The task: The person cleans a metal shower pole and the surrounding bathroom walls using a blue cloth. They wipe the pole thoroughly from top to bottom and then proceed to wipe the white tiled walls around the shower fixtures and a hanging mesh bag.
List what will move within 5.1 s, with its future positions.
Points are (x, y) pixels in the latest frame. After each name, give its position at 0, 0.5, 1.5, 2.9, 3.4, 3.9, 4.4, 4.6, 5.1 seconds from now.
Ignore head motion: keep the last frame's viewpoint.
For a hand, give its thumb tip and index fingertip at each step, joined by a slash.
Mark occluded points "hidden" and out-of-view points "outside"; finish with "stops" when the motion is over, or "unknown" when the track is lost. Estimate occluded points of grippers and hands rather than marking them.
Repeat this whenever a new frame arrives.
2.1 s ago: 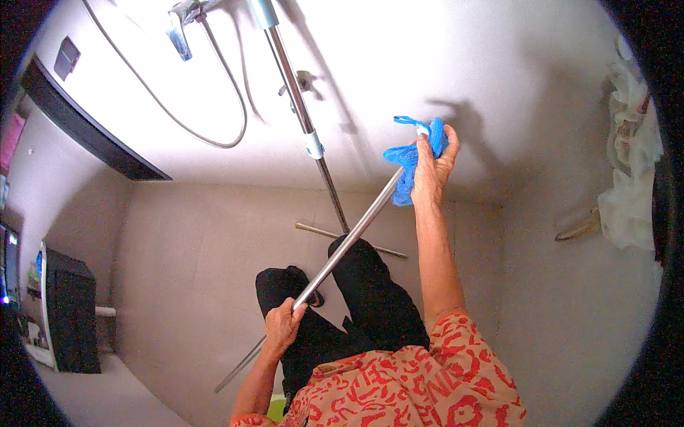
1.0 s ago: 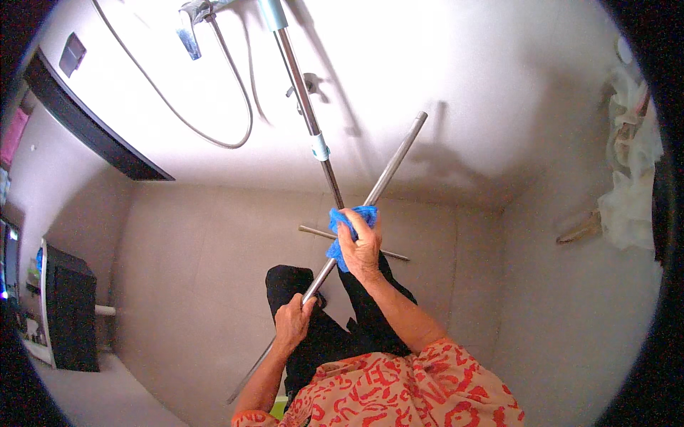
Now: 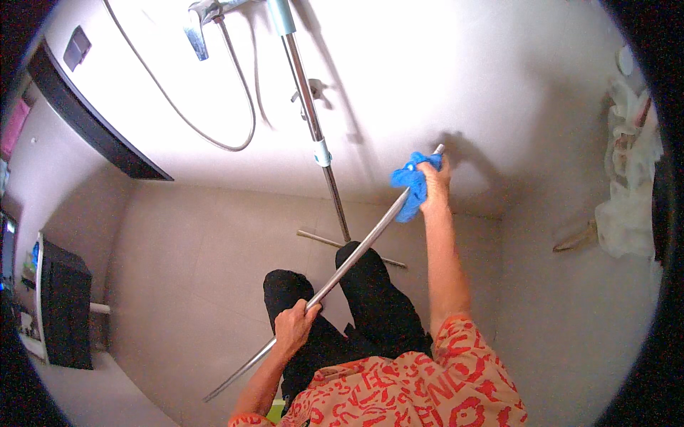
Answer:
blue cloth: (413, 179) (355, 235) (340, 263) (371, 275) (364, 270) (336, 237) (356, 219) (352, 222) (409, 170)
plain metal pole: (337, 278) (329, 277) (320, 283) (316, 261) (325, 271) (319, 279) (328, 270) (326, 269) (337, 272)
left hand: (318, 307)/(304, 313) (318, 302)/(306, 310) (321, 299)/(309, 309) (309, 292)/(302, 305) (317, 296)/(307, 307) (316, 298)/(307, 308) (320, 299)/(308, 308) (318, 298)/(306, 309) (324, 303)/(310, 311)
right hand: (414, 165)/(428, 151) (359, 213)/(371, 200) (340, 240)/(353, 223) (389, 263)/(387, 251) (369, 296)/(358, 282) (337, 269)/(324, 260) (358, 246)/(345, 230) (353, 240)/(341, 232) (412, 194)/(402, 173)

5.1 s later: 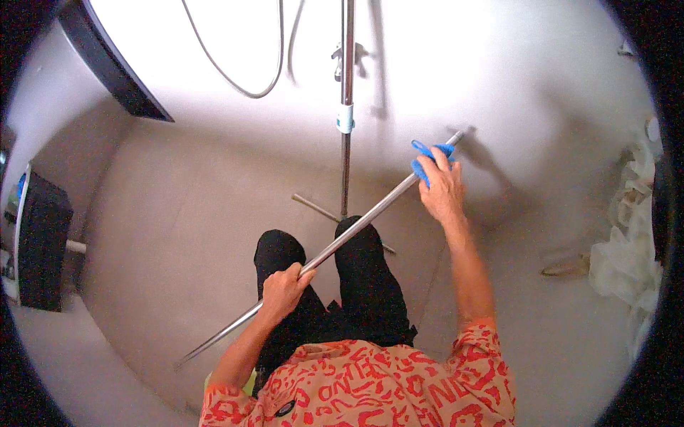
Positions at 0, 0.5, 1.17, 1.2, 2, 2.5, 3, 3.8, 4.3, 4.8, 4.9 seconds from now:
blue cloth: (430, 158) (382, 207) (386, 228) (379, 234) (390, 222) (348, 257) (400, 227) (340, 208) (299, 95) (203, 214) (218, 240)
plain metal pole: (336, 244) (329, 249) (347, 251) (345, 252) (383, 229) (382, 225) (406, 222) (387, 193) (316, 77) (188, 197) (199, 238)
left hand: (315, 273)/(297, 279) (330, 266)/(311, 264) (301, 284)/(283, 284) (303, 284)/(285, 284) (307, 284)/(299, 297) (312, 285)/(298, 291) (305, 286)/(290, 291) (256, 257)/(246, 247) (202, 256)/(194, 251) (177, 292)/(172, 292) (181, 266)/(181, 260)
right hand: (426, 182)/(422, 159) (364, 226)/(365, 222) (367, 249)/(366, 237) (360, 254)/(358, 243) (407, 208)/(414, 189) (356, 242)/(365, 226) (417, 216)/(425, 198) (353, 185)/(368, 181) (293, 90)/(319, 51) (211, 198)/(218, 188) (232, 229)/(236, 222)

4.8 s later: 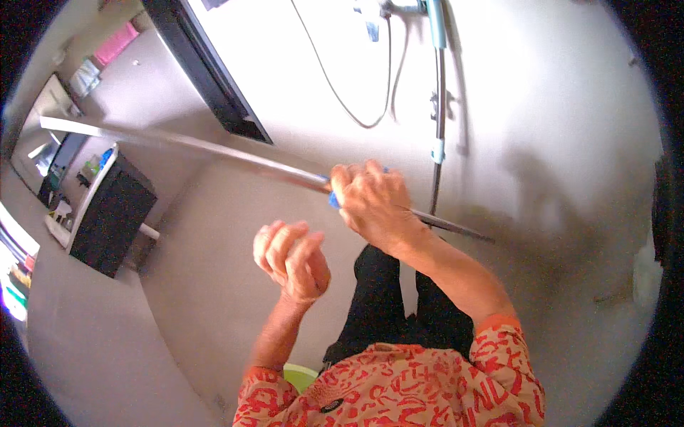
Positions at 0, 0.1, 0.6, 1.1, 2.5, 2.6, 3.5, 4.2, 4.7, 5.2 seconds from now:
blue cloth: (335, 199) (334, 226) (365, 271) (407, 274) (496, 266) (505, 262) (412, 276) (504, 265) (538, 276) (473, 266)
plain metal pole: (326, 185) (325, 216) (355, 268) (376, 274) (396, 281) (396, 280) (395, 291) (407, 284) (421, 286) (455, 265)
left hand: (314, 238)/(312, 236) (311, 229)/(315, 224) (355, 255)/(341, 268) (362, 262)/(350, 274) (298, 266)/(291, 277) (298, 266)/(290, 276) (374, 283)/(356, 294) (331, 295)/(307, 292) (331, 293)/(307, 286) (366, 278)/(346, 271)
right hand: (343, 189)/(349, 182) (347, 219)/(351, 214) (370, 265)/(374, 263) (412, 271)/(413, 265) (494, 266)/(495, 262) (504, 262)/(505, 258) (400, 291)/(401, 286) (502, 265)/(503, 262) (536, 278)/(552, 271) (484, 256)/(479, 260)

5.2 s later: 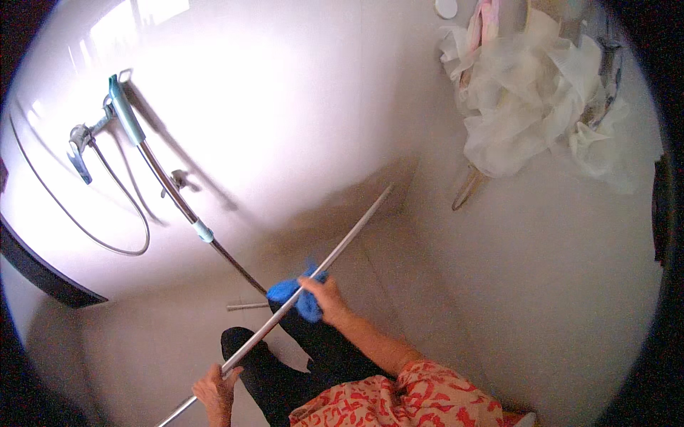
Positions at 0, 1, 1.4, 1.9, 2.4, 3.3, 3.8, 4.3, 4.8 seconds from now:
blue cloth: (300, 295) (364, 198) (392, 170) (399, 168) (399, 163) (411, 162) (415, 155) (419, 151) (415, 162)
plain metal pole: (286, 306) (375, 145) (426, 100) (441, 92) (437, 98) (442, 92) (445, 98) (444, 96) (440, 101)
left hand: (239, 371)/(221, 379) (274, 277)/(272, 271) (313, 281)/(312, 277) (318, 273)/(318, 270) (318, 268)/(319, 265) (307, 274)/(306, 272) (300, 276)/(299, 274) (303, 275)/(301, 272) (288, 275)/(285, 270)
right hand: (301, 281)/(303, 285) (370, 184)/(381, 175) (405, 155)/(410, 154) (412, 153)/(415, 161) (411, 149)/(418, 151) (417, 148)/(431, 146) (425, 143)/(429, 147) (430, 136)/(434, 141) (426, 145)/(432, 149)

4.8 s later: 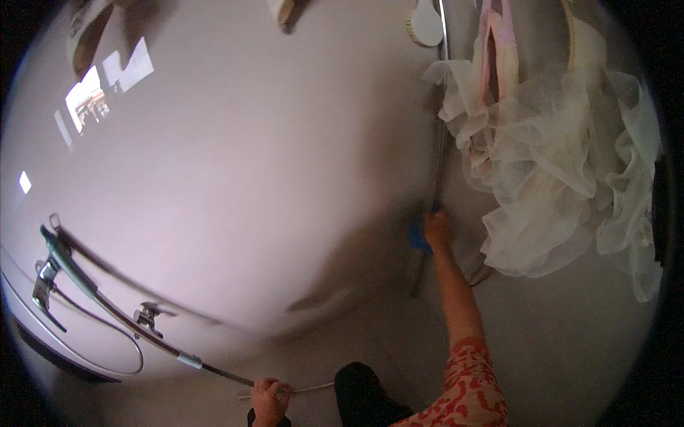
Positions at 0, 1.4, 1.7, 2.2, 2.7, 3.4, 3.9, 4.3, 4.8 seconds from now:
blue cloth: (419, 235) (225, 360) (313, 314) (370, 260) (367, 226) (402, 291) (444, 336) (384, 255) (249, 122)
plain metal pole: (441, 162) (428, 162) stops
floor squeegee with teal handle: (189, 360) (221, 335) (321, 302) (370, 251) (364, 210) (380, 214) stops
left hand: (289, 391)/(286, 388) (245, 354)/(246, 347) (322, 314)/(319, 298) (347, 311)/(345, 299) (328, 314)/(330, 311) (393, 300)/(389, 287) (442, 315)/(437, 301) (346, 286)/(327, 257) (215, 246)/(167, 225)
right hand: (429, 214)/(438, 214) (218, 344)/(230, 331) (309, 293)/(321, 281) (366, 237)/(375, 231) (360, 210)/(367, 200) (409, 287)/(411, 273) (445, 318)/(455, 300) (400, 252)/(414, 227) (221, 167)/(218, 127)

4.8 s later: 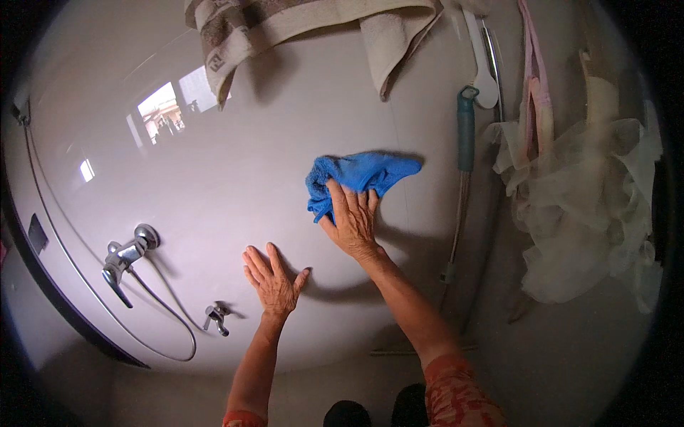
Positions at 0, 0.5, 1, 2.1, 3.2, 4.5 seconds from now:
blue cloth: (357, 178) (437, 131) (295, 189) (380, 210) (408, 274) (350, 283)
left hand: (306, 272)/(267, 246) (310, 273)/(267, 248) (317, 282)/(268, 247) (319, 282)/(267, 246) unknown
right hand: (327, 210)/(331, 179) (395, 133)/(424, 113) (284, 220)/(274, 204) (339, 228)/(356, 204) (376, 280)/(401, 271) (341, 299)/(328, 288)

